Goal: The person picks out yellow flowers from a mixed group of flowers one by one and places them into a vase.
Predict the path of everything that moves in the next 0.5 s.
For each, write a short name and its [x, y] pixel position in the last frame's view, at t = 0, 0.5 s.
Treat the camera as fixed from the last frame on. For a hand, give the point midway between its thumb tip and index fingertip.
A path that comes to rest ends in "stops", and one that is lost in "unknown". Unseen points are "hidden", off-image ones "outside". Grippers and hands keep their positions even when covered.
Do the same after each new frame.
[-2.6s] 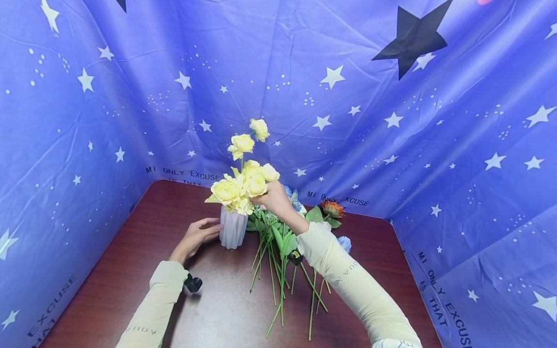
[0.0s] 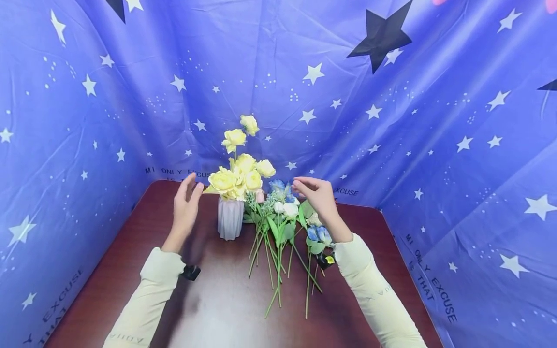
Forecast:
left hand: [205, 180] [238, 177]
right hand: [301, 180] [314, 176]

